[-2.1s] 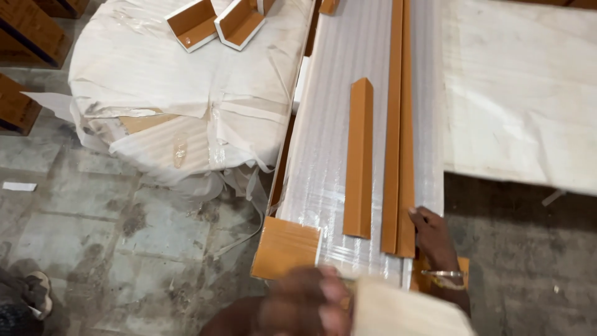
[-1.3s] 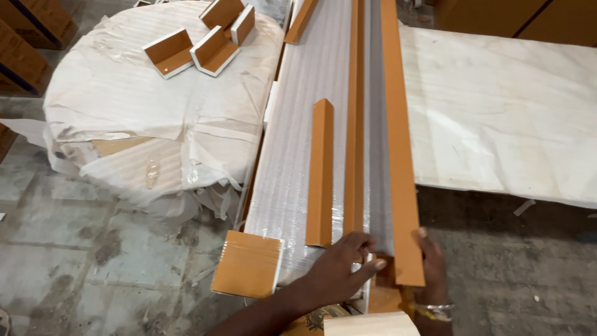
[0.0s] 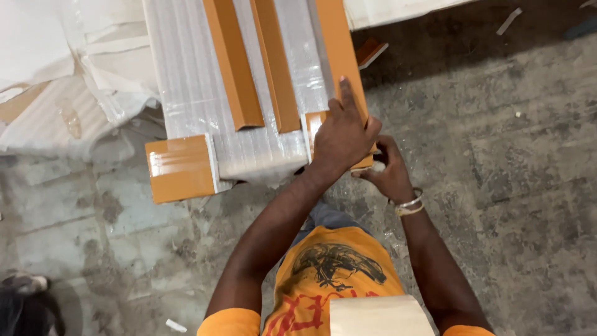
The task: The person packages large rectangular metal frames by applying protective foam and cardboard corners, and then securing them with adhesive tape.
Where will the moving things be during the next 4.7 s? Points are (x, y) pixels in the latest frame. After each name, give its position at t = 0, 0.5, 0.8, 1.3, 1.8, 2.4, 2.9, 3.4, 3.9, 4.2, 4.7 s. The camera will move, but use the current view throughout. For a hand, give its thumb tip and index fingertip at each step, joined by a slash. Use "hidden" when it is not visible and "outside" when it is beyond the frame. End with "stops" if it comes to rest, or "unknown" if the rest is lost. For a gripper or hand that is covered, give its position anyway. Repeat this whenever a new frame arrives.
long brown cardboard edge protector: (340, 56) (341, 47) (342, 26) (333, 11) outside outside stops
long brown cardboard edge protector: (275, 63) (275, 63) (275, 63) (275, 63) (275, 63) (275, 63) outside outside outside outside outside
left hand: (374, 120)/(338, 79) (376, 115)/(340, 71) (384, 110)/(346, 60) (369, 116)/(347, 58) (356, 105)/(344, 64) (376, 137)/(358, 106) (113, 180)/(105, 174) (106, 151)/(102, 143) (85, 146)/(79, 132) (108, 151)/(101, 136) (111, 154)/(109, 147)
right hand: (353, 173)/(370, 139) (350, 168)/(361, 128) (349, 168)/(357, 121) (346, 160)/(353, 111) (361, 142)/(358, 119) (233, 74)/(227, 53) (254, 62)/(273, 23) (237, 38)/outside (130, 99)/(143, 74) (137, 99)/(169, 58) (121, 93)/(160, 50)

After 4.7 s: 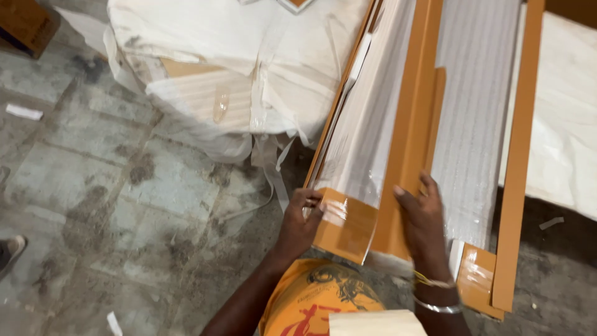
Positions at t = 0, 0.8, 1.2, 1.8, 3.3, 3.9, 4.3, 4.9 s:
long brown cardboard edge protector: (410, 126) (347, 168) (347, 155) (359, 115) (342, 121) (325, 140) (300, 152) (300, 152)
short brown cardboard edge protector: (437, 121) (437, 121) (437, 121) (437, 121) (391, 274) (381, 246) (394, 262) (382, 257)
left hand: (324, 205)/(319, 197) (319, 264)/(312, 221) (316, 260)/(306, 221) (291, 222)/(291, 209) (329, 151)/(329, 126) (321, 154)/(322, 135) (376, 262)/(383, 226) (378, 277)/(390, 244)
right hand: (398, 189)/(418, 171) (334, 190)/(350, 173) (316, 191)/(348, 160) (295, 196)/(306, 160) outside/(460, 295) (417, 287)/(443, 262) (428, 293)/(459, 289) (444, 291)/(480, 275)

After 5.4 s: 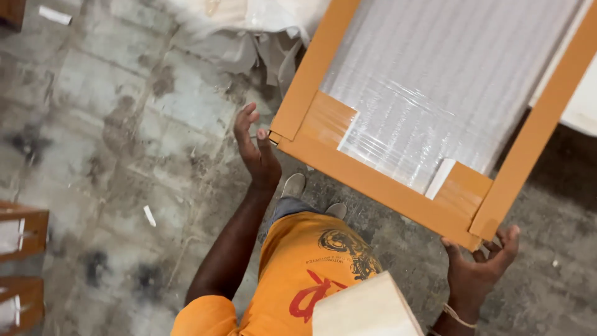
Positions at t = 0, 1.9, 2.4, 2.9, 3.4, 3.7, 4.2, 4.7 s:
long brown cardboard edge protector: (541, 126) (561, 83) (432, 70) stops
roll of clear packing tape: (366, 310) (366, 310) (366, 310) (252, 160) (261, 121) (239, 120) (254, 125) (256, 129)
left hand: (261, 129)/(252, 108) (291, 130)/(302, 122) (244, 143)/(244, 128) (265, 201)/(262, 181) (163, 97)/(170, 99) (203, 106)/(207, 111) (207, 109)/(227, 99) (125, 57)/(139, 37)
right hand: (442, 236)/(513, 228) (513, 206)/(526, 183) unknown

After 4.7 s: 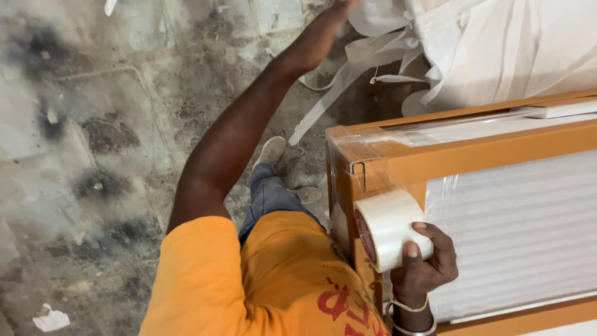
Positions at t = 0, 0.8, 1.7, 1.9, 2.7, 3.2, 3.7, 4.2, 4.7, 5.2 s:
roll of clear packing tape: (393, 230) (400, 214) (364, 276) (347, 265) (320, 306) (328, 283) (334, 264) (348, 260) (355, 309) (369, 298)
left hand: (353, 25)/(370, 12) (357, 135)/(375, 132) (395, 269)/(417, 238) outside/(428, 333) outside outside (377, 308)/(379, 303) (379, 292)/(379, 286) (366, 276)/(371, 268) (380, 314)/(375, 302)
right hand: (412, 239)/(420, 227) (432, 246)/(442, 220) (401, 334)/(403, 328) (398, 329)/(398, 324) outside (384, 321)/(381, 316) (371, 299)/(380, 287) (378, 312)/(376, 308) outside outside

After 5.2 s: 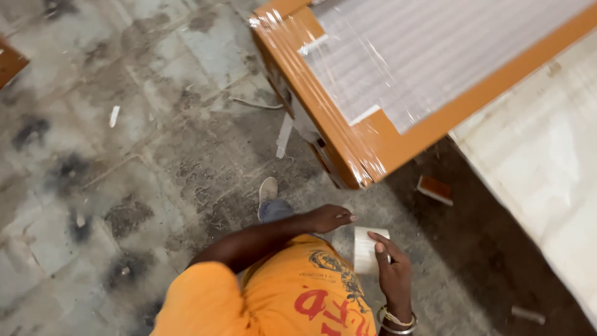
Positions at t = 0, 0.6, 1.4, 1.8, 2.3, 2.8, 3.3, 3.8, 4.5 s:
roll of clear packing tape: (370, 250) (276, 51) (175, 4) (174, 18) (204, 31) (211, 40) (212, 47) (214, 47) (219, 61)
left hand: (352, 221)/(350, 219) (234, 103)/(250, 114) outside outside outside outside outside outside outside
right hand: (376, 241)/(372, 234) (248, 78)/(247, 61) outside (146, 45)/(141, 23) (182, 57)/(178, 45) (188, 64)/(184, 51) (187, 70)/(187, 63) (186, 72)/(189, 65) (199, 85)/(207, 58)

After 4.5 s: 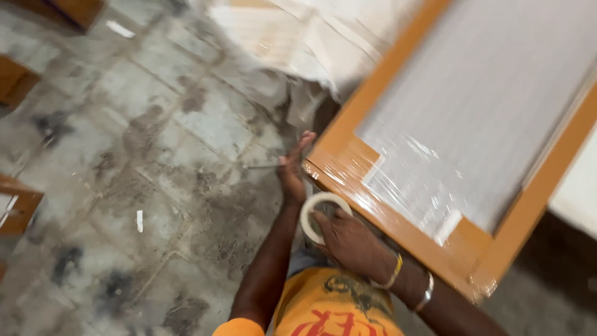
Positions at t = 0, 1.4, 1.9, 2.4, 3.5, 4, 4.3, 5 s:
roll of clear packing tape: (326, 217) (487, 250) (470, 251) (470, 249) (506, 231) (494, 226) (510, 229) (531, 299)
left hand: (282, 154)/(306, 135) (256, 246)/(247, 233) (334, 281)/(307, 283) (424, 271)/(423, 275) (485, 216)/(485, 203) (476, 216)/(471, 205) (475, 209)/(467, 202) (469, 208)/(486, 189)
right hand: (317, 249)/(313, 217) (463, 271)/(484, 259) (454, 271)/(467, 257) (455, 273)/(466, 256) (496, 223)/(498, 202) (477, 215)/(472, 198) (494, 223)/(492, 215) (523, 289)/(512, 279)

